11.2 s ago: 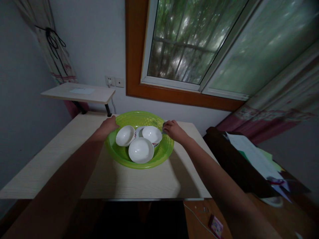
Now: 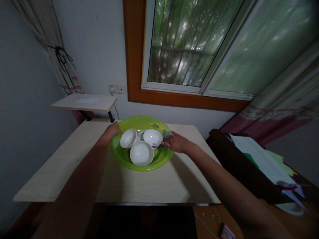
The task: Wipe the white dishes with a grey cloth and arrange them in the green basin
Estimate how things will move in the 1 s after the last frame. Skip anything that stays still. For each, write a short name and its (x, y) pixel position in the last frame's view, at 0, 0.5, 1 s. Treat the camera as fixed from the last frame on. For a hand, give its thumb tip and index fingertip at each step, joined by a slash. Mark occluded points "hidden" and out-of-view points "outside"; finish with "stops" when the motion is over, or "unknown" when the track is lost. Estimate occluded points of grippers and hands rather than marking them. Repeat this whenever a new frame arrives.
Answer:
grey cloth: (167, 137) (167, 136) (156, 123)
right hand: (161, 143)/(165, 147) (165, 139)/(165, 143) (157, 131)/(156, 132)

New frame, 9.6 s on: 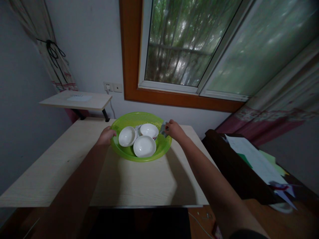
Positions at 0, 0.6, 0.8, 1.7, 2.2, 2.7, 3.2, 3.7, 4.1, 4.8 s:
grey cloth: (164, 129) (167, 131) (166, 130) (165, 131) (159, 123) (167, 136) (163, 126) (166, 129) (167, 139) (159, 122)
right hand: (166, 130)/(166, 129) (168, 133)/(168, 131) (168, 133)/(168, 131) (165, 136)/(166, 140) (156, 131)/(158, 131) (159, 143)/(166, 148) (163, 133)/(164, 136) (163, 136)/(164, 139) (163, 146)/(166, 150) (158, 130)/(159, 130)

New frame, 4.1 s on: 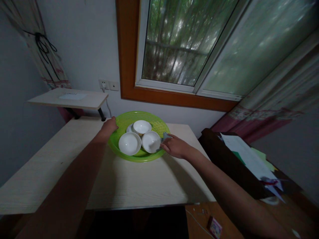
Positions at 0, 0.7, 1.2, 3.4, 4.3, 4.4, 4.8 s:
grey cloth: (165, 138) (157, 122) (165, 131) hidden (159, 129) (158, 127) (157, 127)
right hand: (161, 145)/(164, 149) (156, 129)/(156, 129) (159, 138)/(163, 142) (152, 151)/(158, 153) (160, 139)/(160, 141) (160, 135)/(159, 136) (158, 137)/(157, 139)

